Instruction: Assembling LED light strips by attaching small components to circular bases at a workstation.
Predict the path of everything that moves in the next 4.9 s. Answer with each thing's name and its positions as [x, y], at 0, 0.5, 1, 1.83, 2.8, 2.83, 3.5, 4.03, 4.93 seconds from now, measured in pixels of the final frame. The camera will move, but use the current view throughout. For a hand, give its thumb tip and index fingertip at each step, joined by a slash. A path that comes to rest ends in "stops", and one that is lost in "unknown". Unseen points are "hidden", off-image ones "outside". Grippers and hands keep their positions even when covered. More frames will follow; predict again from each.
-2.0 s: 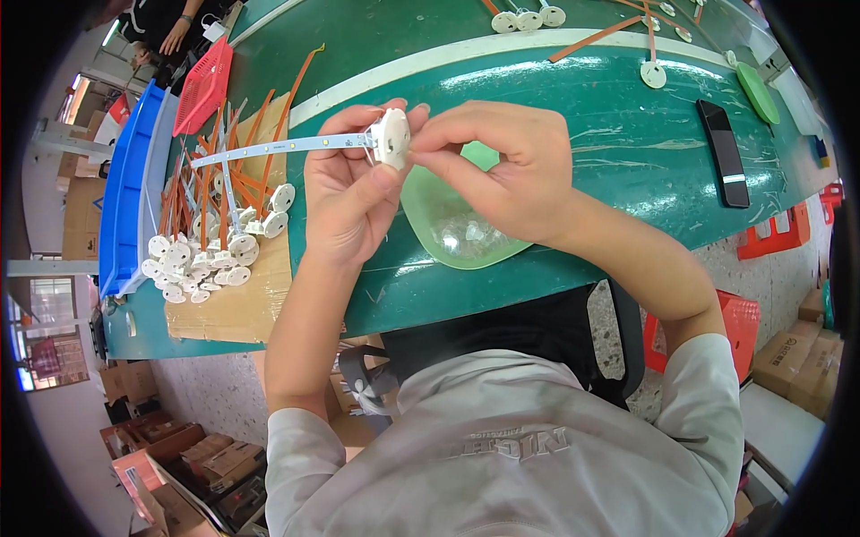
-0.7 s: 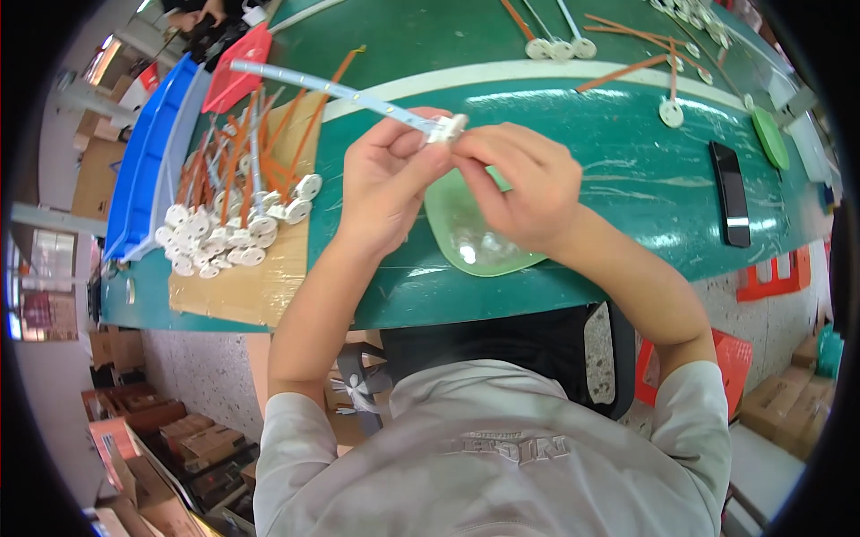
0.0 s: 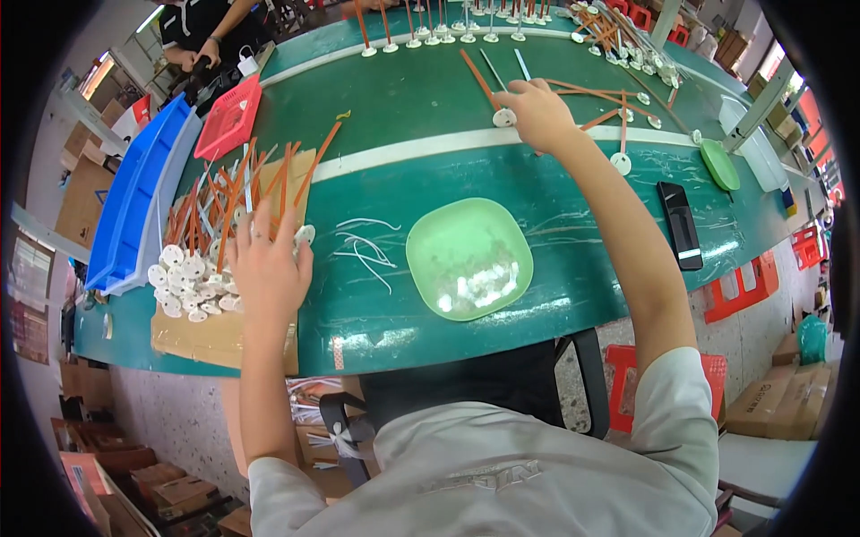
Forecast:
LED strip with round white base: [249, 199] [253, 225] stops
LED strip with round white base: [484, 85] [469, 75] [397, 141] [393, 154] [358, 156] [360, 155] [333, 233] [330, 230] [328, 225]
left hand: [298, 238]/[280, 220] [379, 196]/[360, 169] [418, 200]/[442, 179] [415, 199]/[442, 183] [422, 204]/[417, 182] [422, 204]/[417, 182] [419, 233]/[402, 178] [412, 228]/[396, 177] [412, 222]/[397, 175]
right hand: [518, 120]/[499, 108] [482, 123]/[477, 118] [448, 209]/[431, 196] [455, 201]/[442, 188] [449, 263]/[440, 249] [449, 261]/[441, 249] [446, 214]/[440, 201] [447, 203]/[440, 194] [449, 249]/[448, 241]

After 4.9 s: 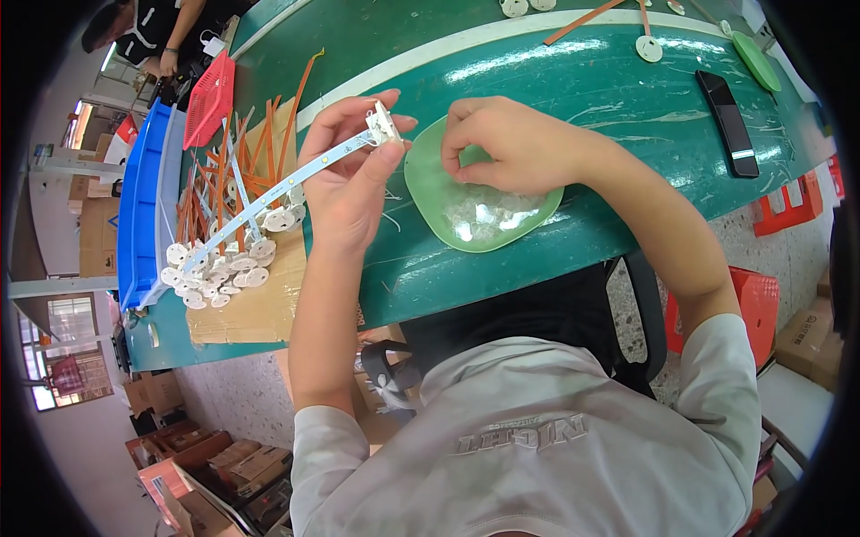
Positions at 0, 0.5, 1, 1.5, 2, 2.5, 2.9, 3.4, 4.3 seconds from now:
LED strip with round white base: [298, 177] [303, 185] [310, 186] [316, 181] [318, 185] [316, 175] [312, 165] [311, 167] [199, 197]
left hand: [396, 147]/[368, 97] [382, 177]/[351, 105] [395, 182]/[367, 106] [400, 178]/[374, 107] [401, 188]/[379, 114] [408, 175]/[389, 115] [390, 164]/[388, 110] [405, 162]/[394, 111] [253, 241]/[231, 236]
right hand: [458, 170]/[456, 160] [432, 141]/[418, 134] [431, 152]/[423, 143] [436, 157]/[427, 145] [439, 160]/[435, 149] [438, 160]/[431, 151] [434, 148]/[426, 144] [443, 149]/[433, 143] [445, 117]/[441, 112]

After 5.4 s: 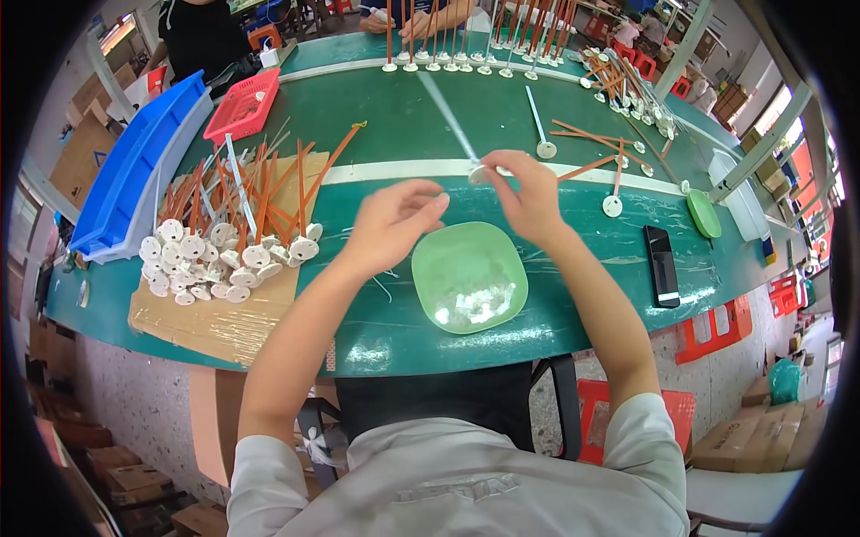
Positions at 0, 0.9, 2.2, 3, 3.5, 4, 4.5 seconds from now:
LED strip with round white base: [454, 128] [447, 200] [438, 205] [470, 233] stops
left hand: [445, 200]/[440, 195] [448, 241]/[453, 206] [440, 227]/[433, 194] [439, 257]/[430, 202] [434, 257]/[423, 203] [445, 257]/[428, 219] [444, 255]/[427, 219]
right hand: [491, 172]/[488, 162] [480, 230]/[467, 222] [466, 275]/[460, 262] [463, 249]/[464, 238] [462, 256]/[460, 245] [465, 241]/[465, 235] [464, 244]/[465, 241]

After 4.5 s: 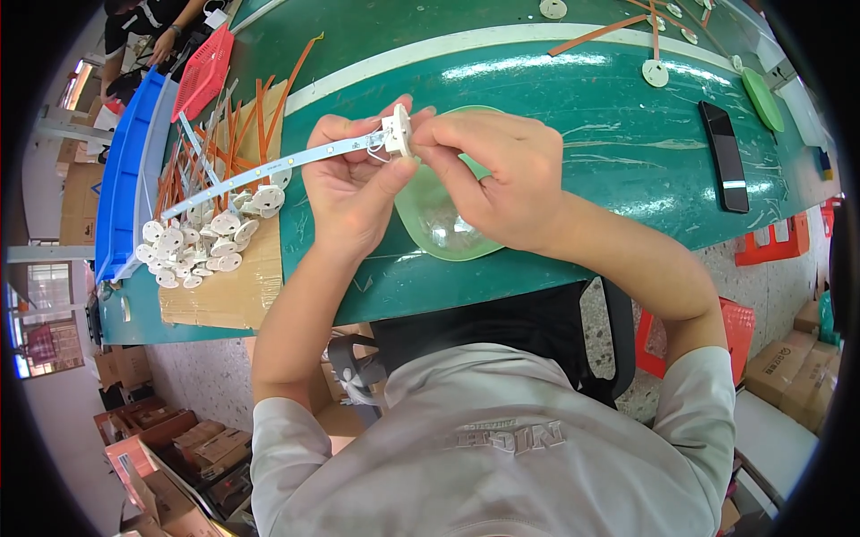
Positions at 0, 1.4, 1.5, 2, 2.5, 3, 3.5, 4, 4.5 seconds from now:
LED strip with round white base: [298, 160] [209, 168] hidden hidden hidden hidden hidden hidden hidden
LED strip with round white base: [551, 4] outside outside [347, 24] [331, 66] [277, 85] [281, 77] [290, 76] [266, 119]
left hand: [409, 165]/[370, 124] [250, 193]/[223, 196] [251, 196]/[222, 195] [433, 101]/[452, 96] [420, 143]/[440, 106] [391, 100]/[383, 77] [416, 122]/[409, 89] [419, 129]/[405, 93] [410, 131]/[389, 84]
right hand: [431, 143]/[428, 140] [476, 24]/[458, 10] [460, 51]/[438, 34] [468, 110]/[445, 92] [458, 127]/[424, 105] [467, 172]/[453, 157] [465, 180]/[456, 173] [479, 226]/[459, 214] [447, 140]/[440, 136]

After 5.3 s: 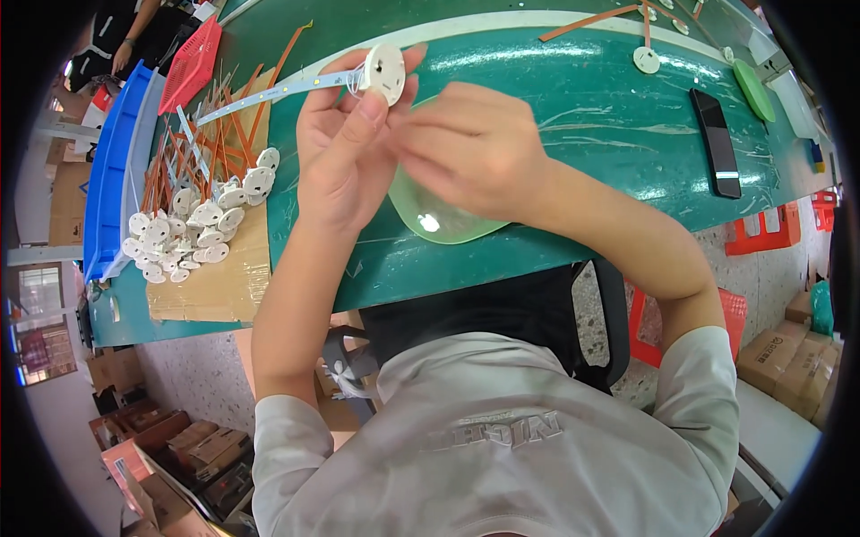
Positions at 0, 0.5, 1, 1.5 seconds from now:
LED strip with round white base: [298, 86] [311, 86] [286, 92] [265, 116]
left hand: [374, 97]/[376, 46] [371, 106]/[384, 52] [347, 125]/[352, 53] [405, 124]/[368, 60]
right hand: [415, 145]/[401, 132] [397, 163]/[385, 144] [416, 148]/[413, 139] [445, 105]/[441, 95]

